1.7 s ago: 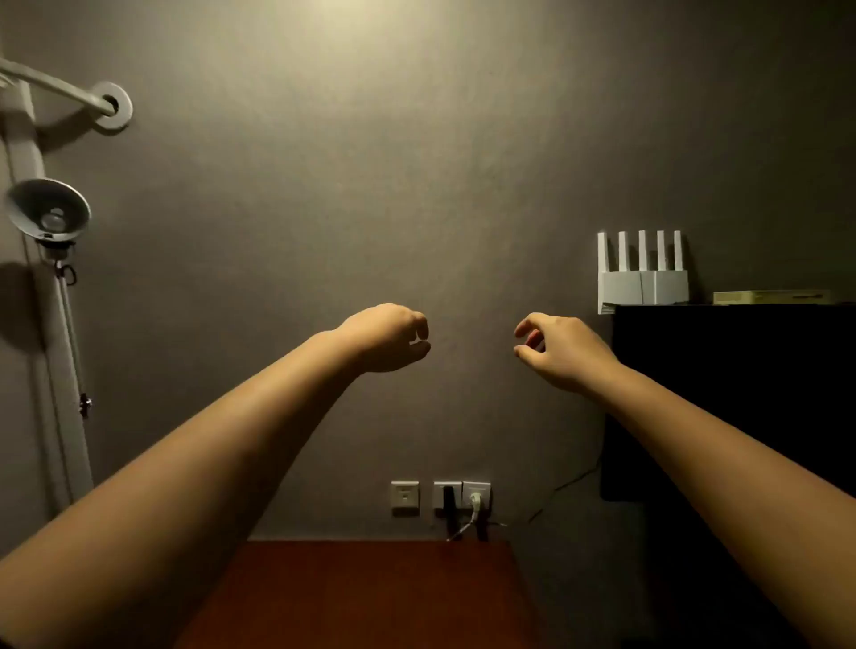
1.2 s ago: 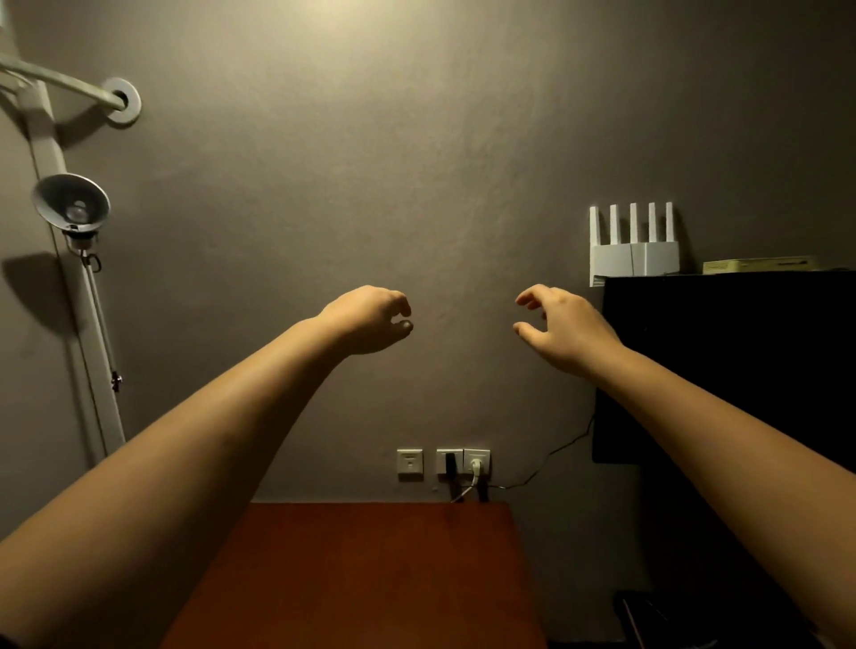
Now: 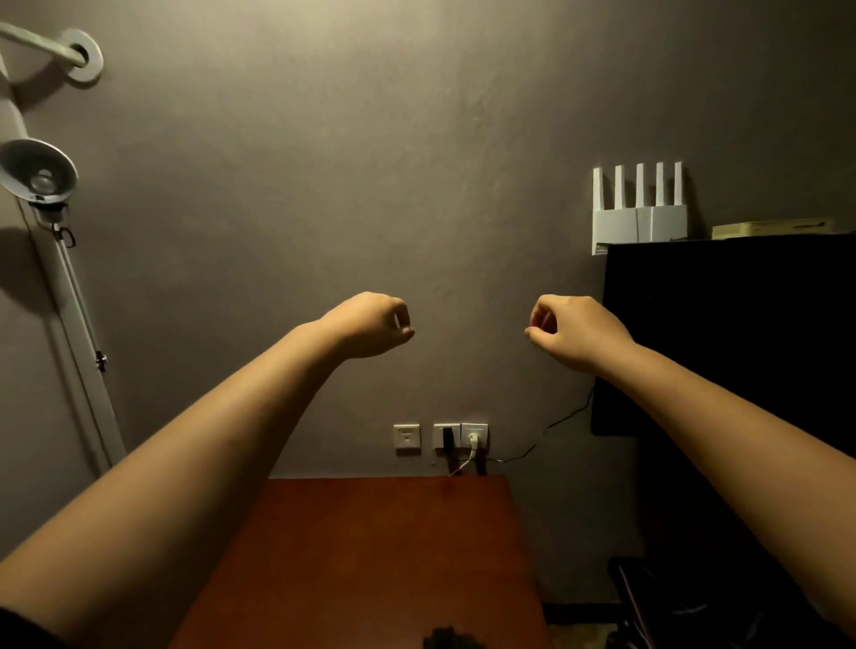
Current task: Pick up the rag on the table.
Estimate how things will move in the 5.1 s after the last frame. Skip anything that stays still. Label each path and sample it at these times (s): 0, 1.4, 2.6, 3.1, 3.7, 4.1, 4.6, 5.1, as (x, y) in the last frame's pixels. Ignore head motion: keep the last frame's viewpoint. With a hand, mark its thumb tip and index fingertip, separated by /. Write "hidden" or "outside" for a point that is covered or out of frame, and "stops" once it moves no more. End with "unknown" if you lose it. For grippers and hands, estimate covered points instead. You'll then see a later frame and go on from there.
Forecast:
dark green rag: (453, 640) (453, 640) (453, 640) (453, 640) (446, 639) (444, 633) (447, 604) (443, 523)
left hand: (413, 327)/(405, 324) (404, 345)/(405, 343) (424, 524)/(424, 526) (428, 606)/(431, 611) (425, 631)/(429, 635) (422, 648)/(427, 645) (433, 597)/(434, 598) (435, 507)/(432, 505)
right hand: (523, 327)/(531, 327) (451, 351)/(451, 351) (461, 542)/(455, 545) (469, 631)/(465, 636) (469, 645)/(464, 643) (463, 620)/(461, 617) (461, 605)/(463, 593) (471, 512)/(474, 513)

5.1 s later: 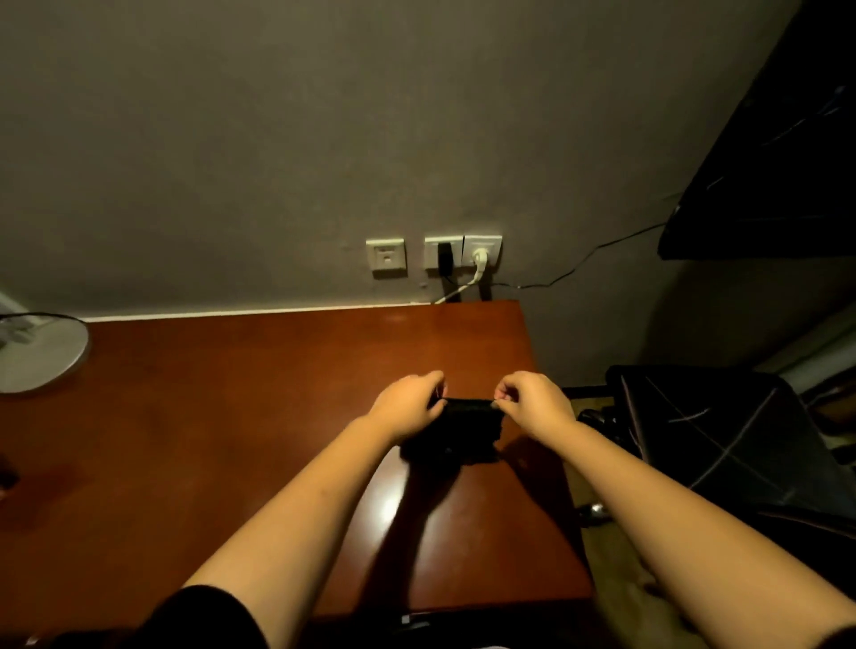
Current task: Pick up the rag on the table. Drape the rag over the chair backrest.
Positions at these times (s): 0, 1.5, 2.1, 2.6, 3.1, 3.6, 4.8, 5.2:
dark green rag: (457, 428) (448, 251) (459, 255) (489, 279) (654, 375) outside outside outside
left hand: (444, 398)/(438, 394) (379, 191)/(380, 194) (388, 195)/(381, 201) (404, 231)/(410, 221) (543, 283)/(537, 280) (737, 408)/(717, 389) outside outside
right hand: (495, 400)/(501, 405) (522, 186)/(518, 188) (531, 190)/(527, 194) (562, 216)/(560, 217) (731, 291)/(722, 289) outside outside outside

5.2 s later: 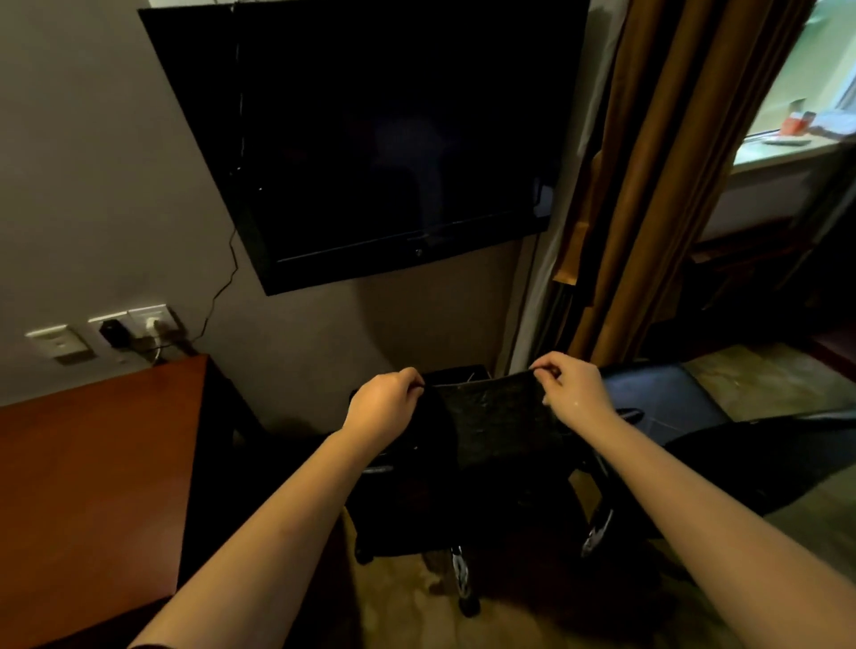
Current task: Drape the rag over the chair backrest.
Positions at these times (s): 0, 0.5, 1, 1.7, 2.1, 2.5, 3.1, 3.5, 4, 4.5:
dark green rag: (487, 423) (486, 446) (463, 465) (401, 567) (386, 602) (375, 639) outside outside outside outside
black office chair with crossed stitching: (461, 488) (461, 488) (455, 501) (382, 604) outside outside outside outside outside outside
left hand: (419, 382)/(420, 379) (483, 452)/(466, 433) (446, 485)/(438, 456) (370, 580)/(369, 545) (354, 620)/(347, 577) outside/(318, 648) outside outside outside outside
right hand: (538, 369)/(531, 371) (492, 425)/(496, 425) (492, 476)/(481, 445) (433, 592)/(428, 563) (413, 621)/(411, 603) outside/(403, 628) outside outside outside outside

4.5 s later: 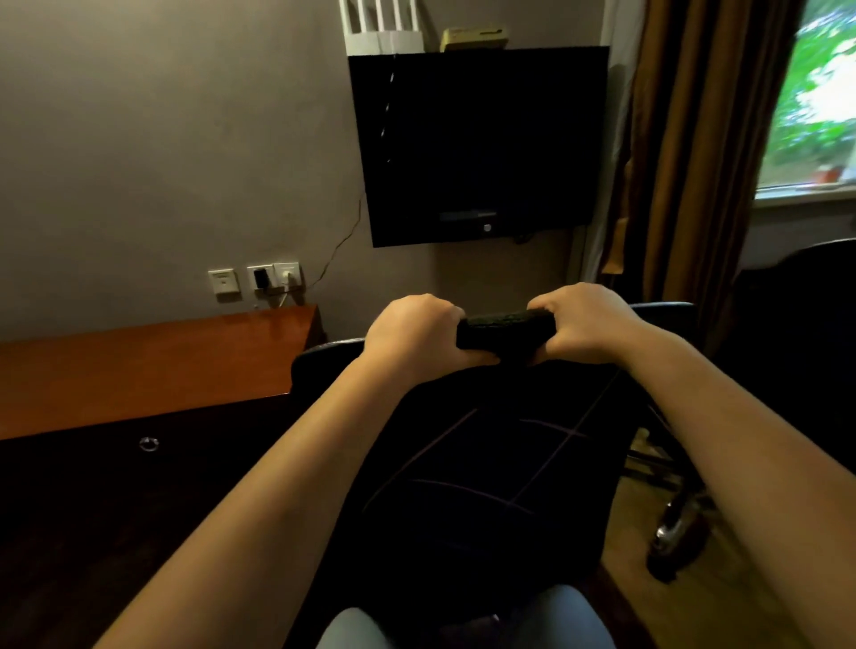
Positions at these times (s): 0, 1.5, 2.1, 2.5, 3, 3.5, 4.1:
dark green rag: (506, 333) (474, 350) (546, 356) (576, 353) (455, 351) (393, 352) (384, 353)
black office chair with crossed stitching: (492, 462) (469, 461) (478, 465) (482, 463) (479, 460) (472, 458) (464, 459)
left hand: (496, 351)/(449, 339) (330, 317)/(337, 361) (324, 325)/(332, 367) (327, 319)/(338, 368) (307, 293)/(356, 300) (217, 326)/(278, 323) (235, 331)/(281, 343)
right hand: (521, 357)/(536, 338) (367, 322)/(393, 353) (542, 306)/(549, 324) (584, 296)/(585, 325) (346, 339)/(372, 343) (293, 355)/(316, 352) (284, 366)/(302, 351)

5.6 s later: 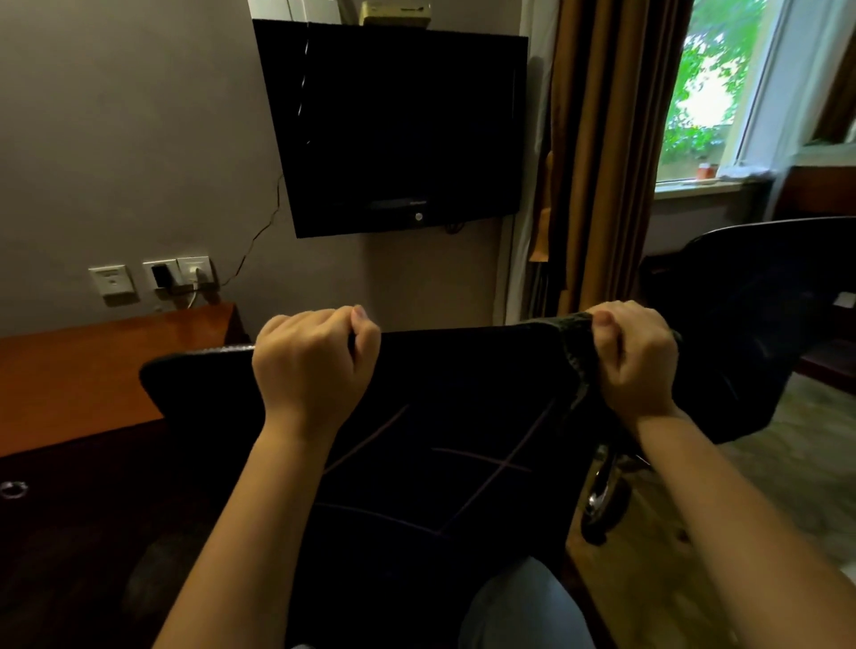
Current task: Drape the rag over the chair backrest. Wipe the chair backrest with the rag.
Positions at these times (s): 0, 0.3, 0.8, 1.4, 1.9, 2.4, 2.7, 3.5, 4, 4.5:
dark green rag: (586, 348) (516, 344) (544, 351) (548, 353) (676, 348) (613, 436) (631, 508) (613, 387) (530, 369) (647, 351)
black office chair with crossed stitching: (421, 471) (418, 472) (407, 470) (404, 474) (406, 482) (406, 486) (402, 491) (407, 477) (404, 474) (413, 473)
left hand: (340, 302)/(346, 348) (331, 299)/(342, 354) (319, 308)/(323, 352) (313, 310)/(319, 346) (316, 312)/(322, 340) (317, 312)/(321, 341) (316, 313)/(318, 341) (318, 310)/(322, 332) (318, 309)/(321, 339) (326, 307)/(331, 335)
right hand: (610, 302)/(592, 318) (517, 304)/(513, 325) (545, 318)/(537, 322) (589, 348)/(586, 312) (750, 287)/(749, 282) (615, 381)/(624, 380) (638, 411)/(642, 415) (598, 386)/(610, 371) (515, 385)/(533, 356) (628, 373)/(656, 338)

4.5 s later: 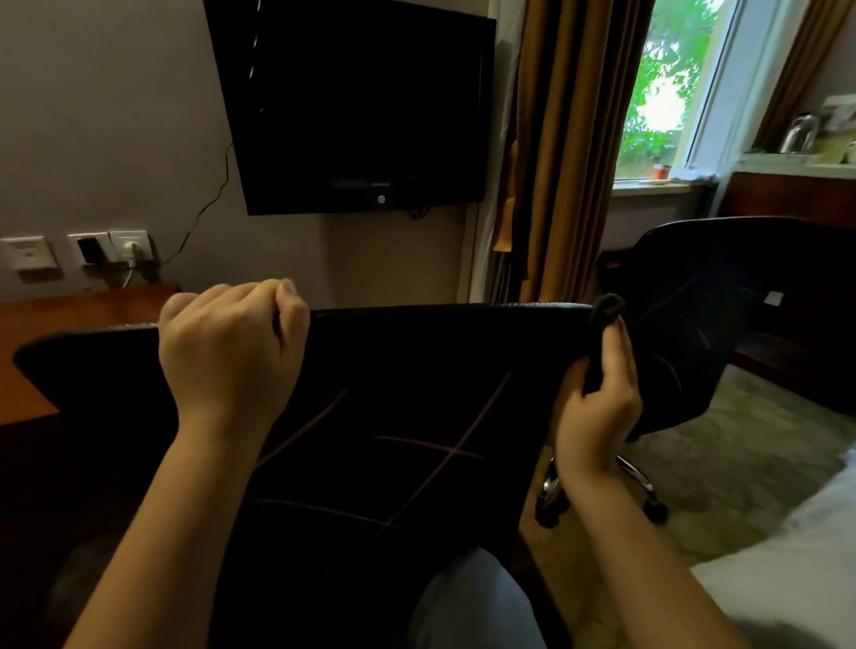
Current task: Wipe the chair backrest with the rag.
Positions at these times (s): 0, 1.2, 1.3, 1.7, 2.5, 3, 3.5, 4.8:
dark green rag: (602, 335) (531, 314) (569, 311) (349, 339) (347, 335) (457, 290) (422, 302) (274, 453)
black office chair with crossed stitching: (358, 462) (365, 461) (367, 460) (384, 451) (392, 451) (385, 448) (376, 460) (385, 461)
left hand: (261, 278)/(269, 311) (261, 275)/(244, 304) (240, 287)/(227, 311) (249, 290)/(255, 329) (260, 298)/(286, 301) (172, 344)/(198, 397) (155, 365)/(211, 397) (123, 383)/(226, 382)
right hand: (584, 357)/(612, 322) (521, 343)/(541, 301) (546, 334)/(574, 296) (334, 395)/(315, 349) (321, 397)/(307, 344) (435, 333)/(441, 280) (413, 352)/(421, 293) (318, 479)/(237, 468)

